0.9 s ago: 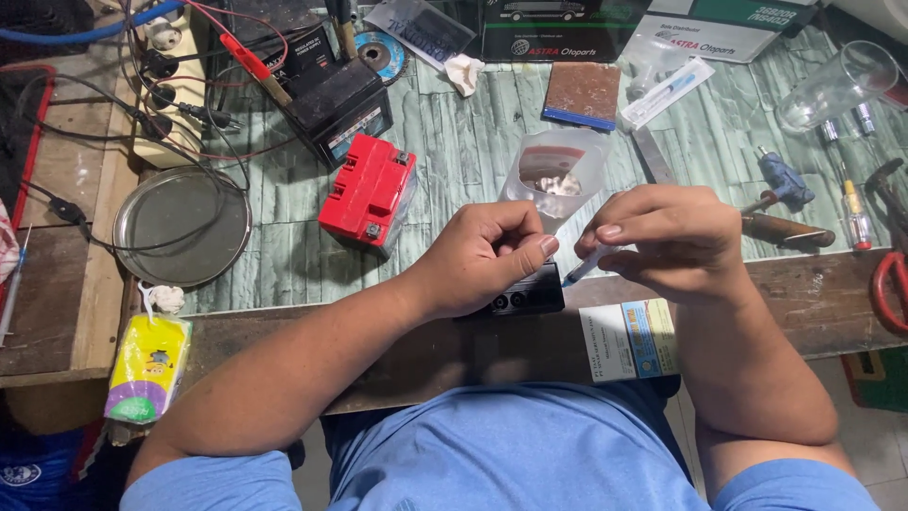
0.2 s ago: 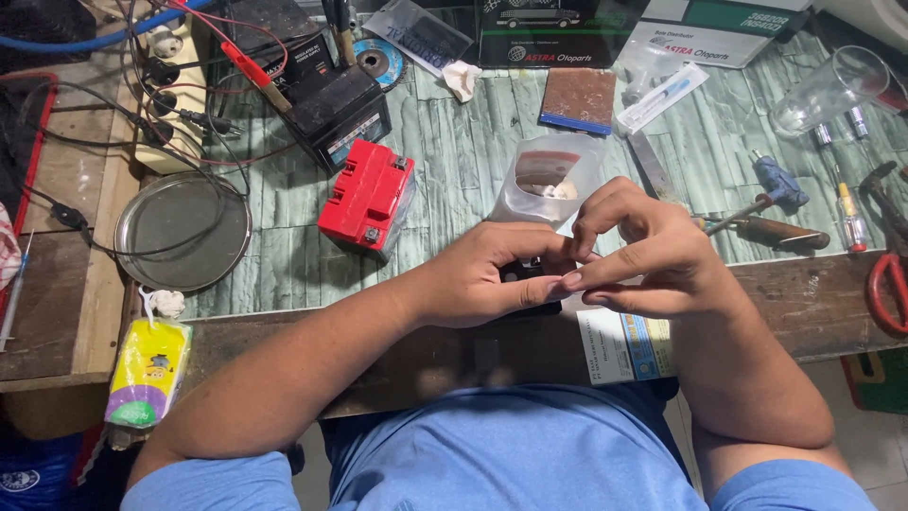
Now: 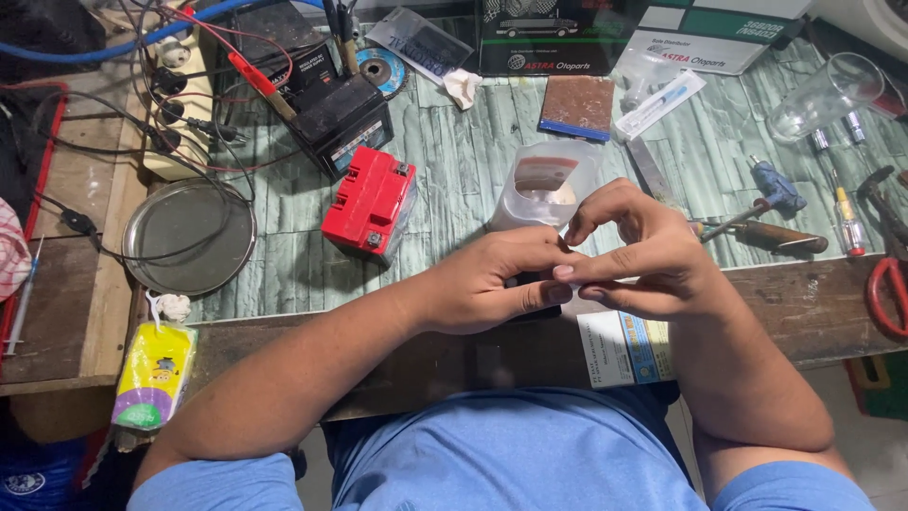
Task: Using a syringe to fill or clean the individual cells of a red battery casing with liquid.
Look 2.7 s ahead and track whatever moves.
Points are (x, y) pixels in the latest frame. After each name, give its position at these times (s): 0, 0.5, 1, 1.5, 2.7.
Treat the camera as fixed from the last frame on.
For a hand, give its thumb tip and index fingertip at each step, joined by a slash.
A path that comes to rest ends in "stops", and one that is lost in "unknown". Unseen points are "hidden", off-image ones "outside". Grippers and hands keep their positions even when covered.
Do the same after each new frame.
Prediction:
left hand: (564, 285)/(586, 279) (570, 291)/(580, 300) (569, 290)/(569, 307) (569, 289)/(562, 308) (562, 298)/(583, 300)

